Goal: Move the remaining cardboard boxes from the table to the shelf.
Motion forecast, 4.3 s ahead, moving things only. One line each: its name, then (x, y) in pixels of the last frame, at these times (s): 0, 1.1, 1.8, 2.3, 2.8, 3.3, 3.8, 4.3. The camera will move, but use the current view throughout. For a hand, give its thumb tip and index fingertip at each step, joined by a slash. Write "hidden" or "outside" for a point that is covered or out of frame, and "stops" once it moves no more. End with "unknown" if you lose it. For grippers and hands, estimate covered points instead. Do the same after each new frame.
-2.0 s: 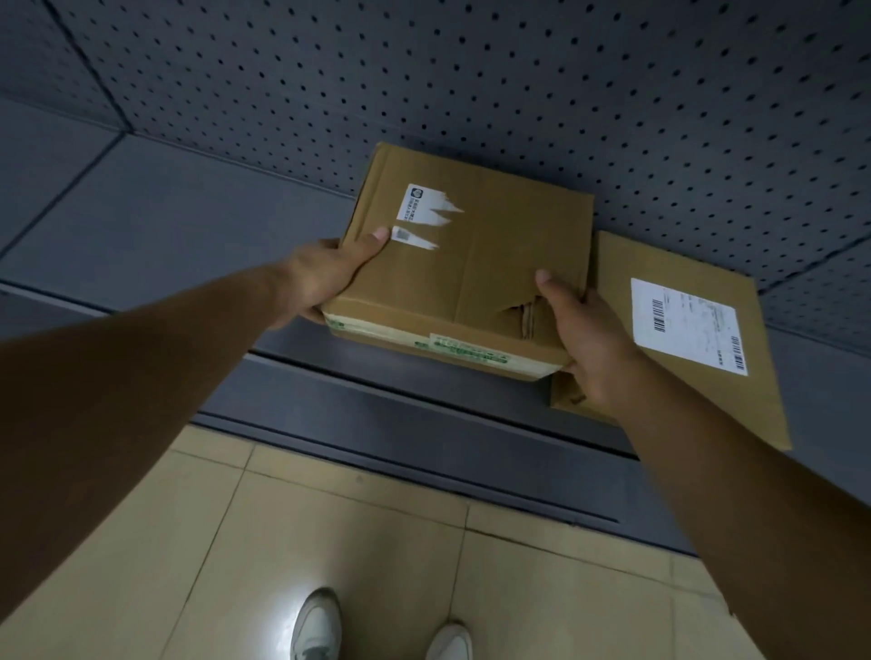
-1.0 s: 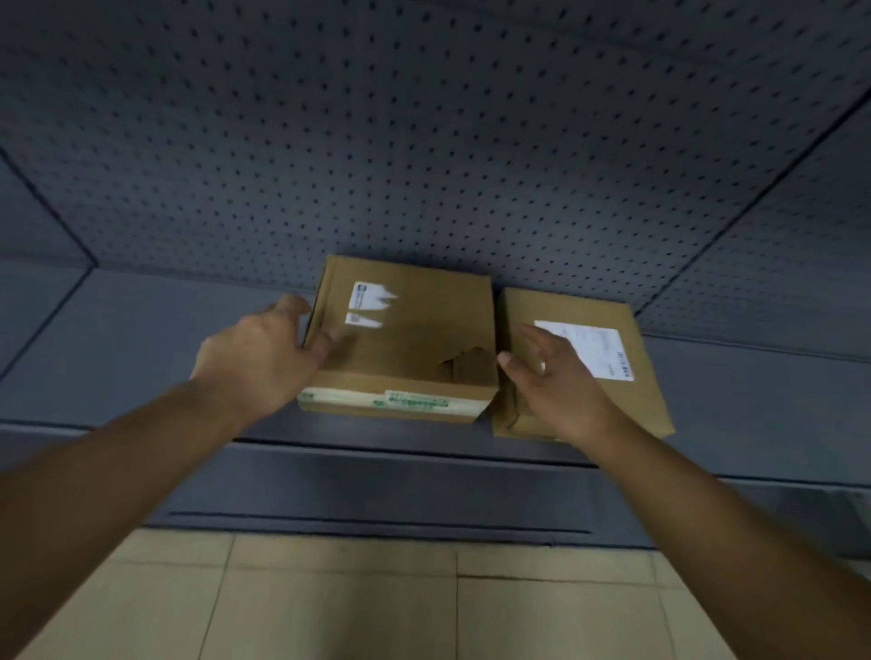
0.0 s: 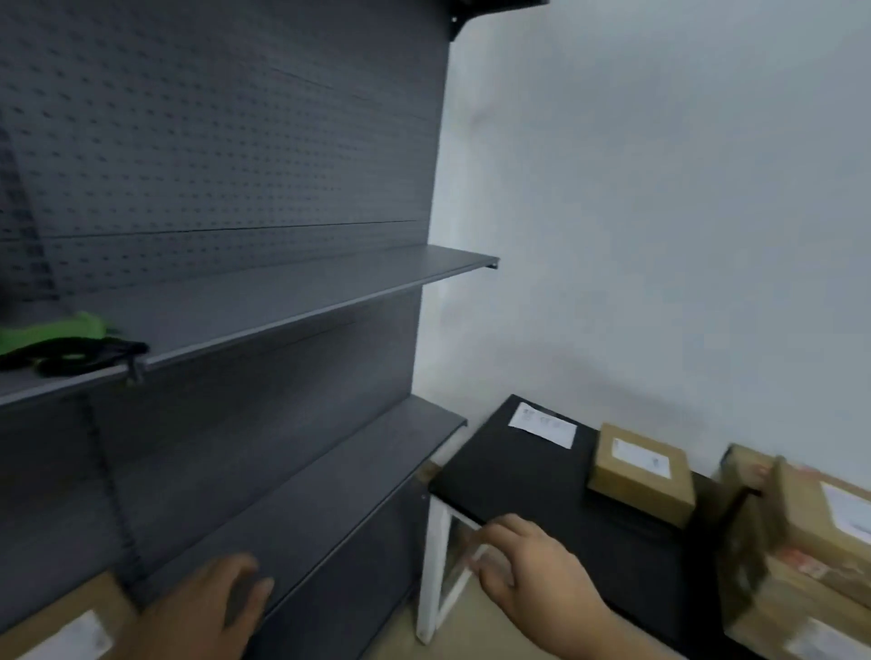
flat cardboard box with shipping label and red corner sticker: (823, 524) (823, 524) (823, 524) (823, 524) outside outside (853, 508) (730, 451)
left hand: (262, 579)/(257, 551) (771, 496)/(753, 483) outside/(855, 483) outside/(814, 478) (866, 502)/(817, 500) (851, 501)/(827, 495) (832, 460)/(807, 449) (733, 421)/(708, 415)
right hand: (473, 553)/(467, 531) outside outside outside outside outside outside (810, 438)/(807, 427)

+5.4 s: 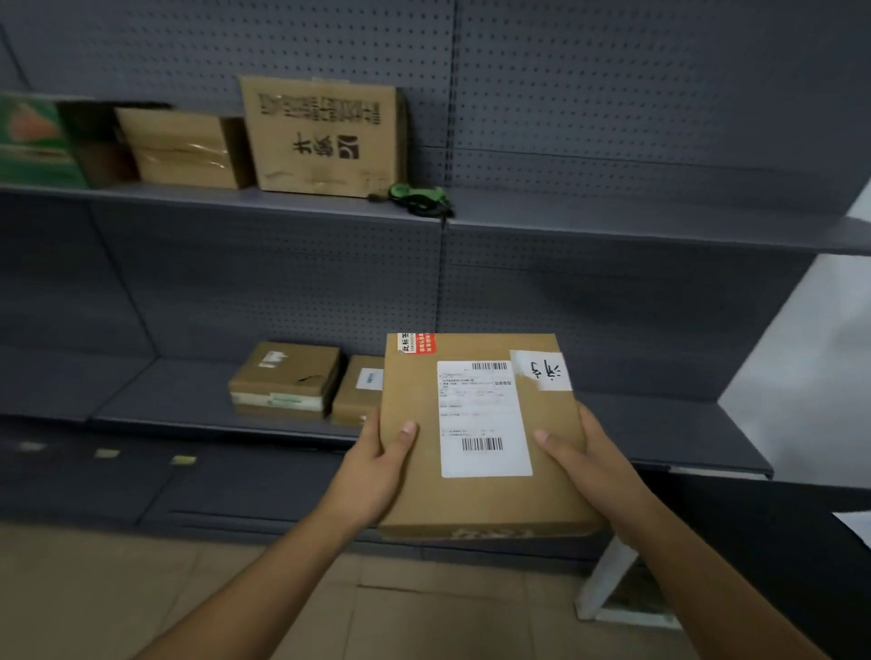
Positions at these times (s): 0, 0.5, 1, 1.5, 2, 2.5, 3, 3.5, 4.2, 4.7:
flat cardboard box with shipping label and red corner sticker: (483, 431) (264, 410) (133, 384) (57, 372) outside (7, 344) (59, 342) (91, 347) (146, 368) (151, 368)
left hand: (407, 418)/(401, 400) (184, 418)/(186, 406) (36, 402)/(30, 398) outside outside outside (12, 345)/(12, 354) (67, 344)/(71, 354) (134, 362)/(136, 367) (141, 365)/(138, 371)
right hand: (540, 428)/(557, 396) (320, 392)/(333, 362) (185, 359)/(194, 338) (108, 342)/(115, 326) (40, 333)/(56, 318) (62, 331)/(88, 321) (101, 337)/(135, 333) (137, 353)/(158, 350) (190, 373)/(206, 372) (195, 372)/(207, 373)

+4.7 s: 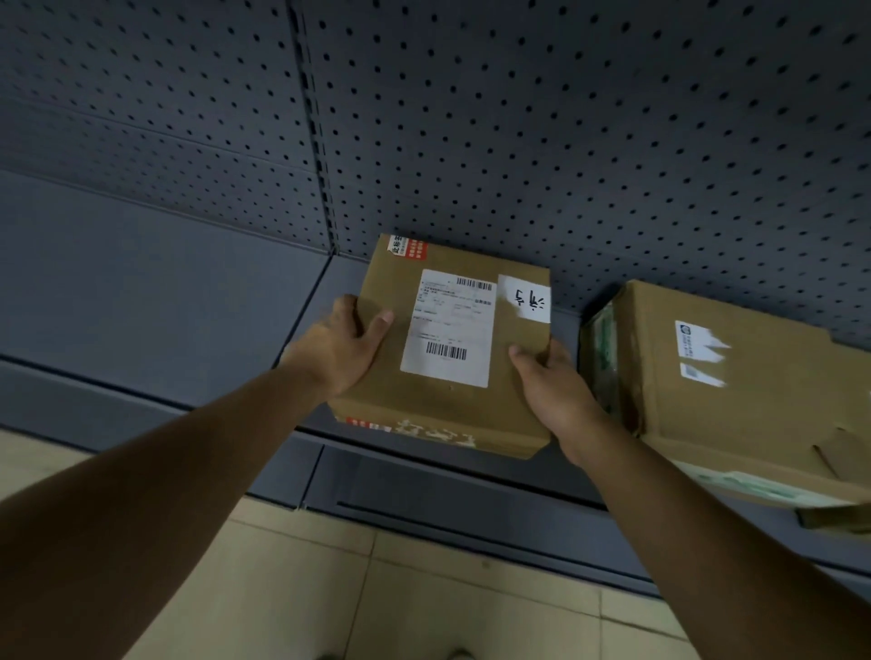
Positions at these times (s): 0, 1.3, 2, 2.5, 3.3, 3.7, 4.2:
flat cardboard box with shipping label and red corner sticker: (448, 342) (416, 286) stops

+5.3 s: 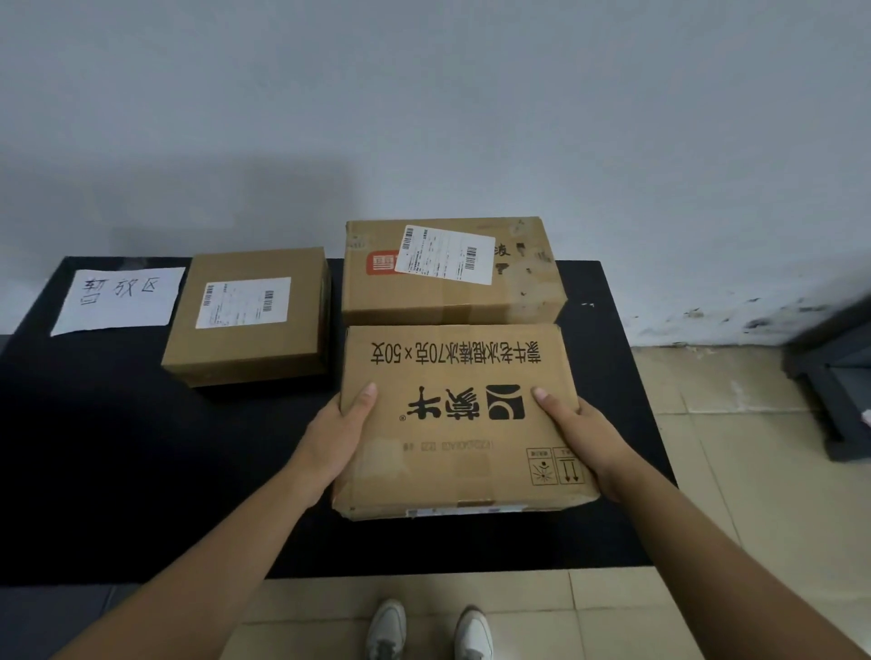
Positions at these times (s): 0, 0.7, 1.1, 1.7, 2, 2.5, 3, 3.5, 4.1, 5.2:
cardboard box with black Mengniu logo: (460, 416) (408, 425) (196, 524) outside hidden hidden hidden hidden hidden hidden
left hand: (375, 386)/(378, 393) (279, 413)/(303, 420) outside/(2, 623) unknown
right hand: (535, 391)/(534, 404) (494, 381)/(493, 380) (267, 445)/(280, 429) unknown

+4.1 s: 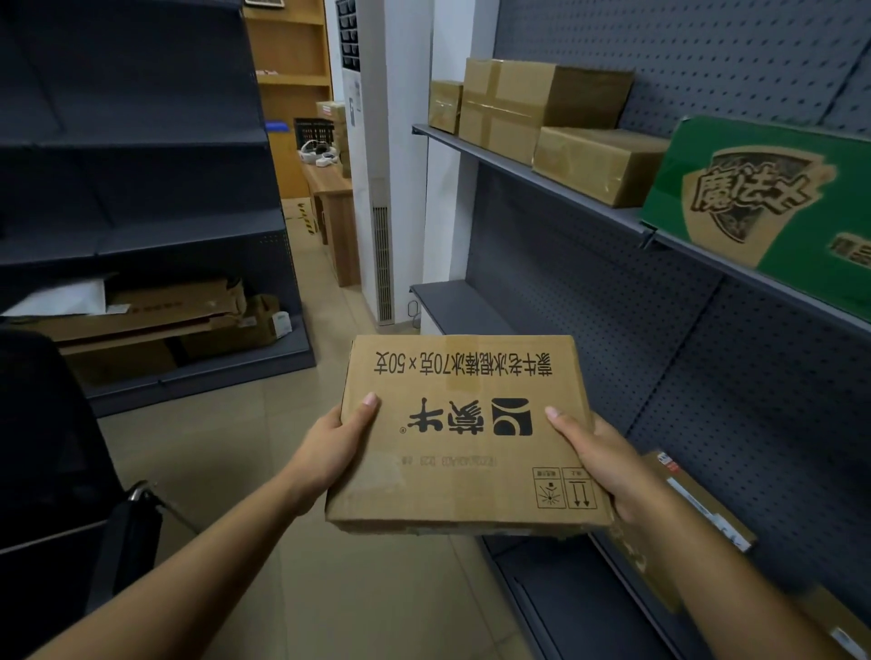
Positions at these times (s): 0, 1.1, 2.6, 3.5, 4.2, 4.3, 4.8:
cardboard box with black Mengniu logo: (468, 430) (540, 342) (560, 384) (567, 353) (567, 353) (567, 353) hidden
left hand: (375, 392)/(378, 410) (503, 298)/(498, 315) (548, 342)/(541, 344) (560, 310)/(565, 318) (690, 414)/(688, 424) (724, 468)/(722, 480) outside
right hand: (548, 404)/(544, 407) (593, 338)/(603, 361) (607, 393)/(612, 410) (617, 369)/(627, 377) (762, 631)/outside outside unknown

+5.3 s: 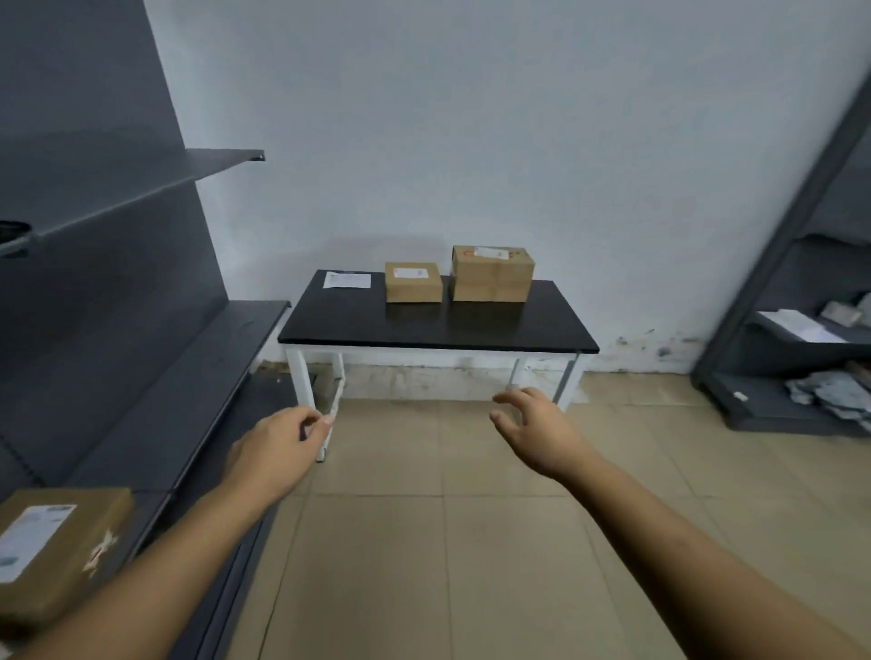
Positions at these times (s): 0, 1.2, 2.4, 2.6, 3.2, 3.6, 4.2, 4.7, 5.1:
long cardboard box with red stamp and slanted label: (491, 274) (491, 274) (491, 274) (491, 274) (495, 269) (494, 276) (496, 277) (488, 246) (459, 224)
left hand: (328, 412)/(326, 422) (444, 276)/(440, 285) (463, 228)/(454, 228) (467, 227)/(455, 228) (475, 236)/(458, 248) (474, 244)/(462, 258) (473, 246)/(467, 256) (465, 222)/(460, 230) (439, 202)/(428, 214)
right hand: (491, 409)/(493, 395) (550, 291)/(553, 289) (538, 237)/(544, 237) (536, 235)/(543, 232) (525, 244)/(537, 246) (519, 251)/(525, 257) (521, 251)/(522, 257) (516, 222)/(516, 228) (488, 199)/(485, 203)

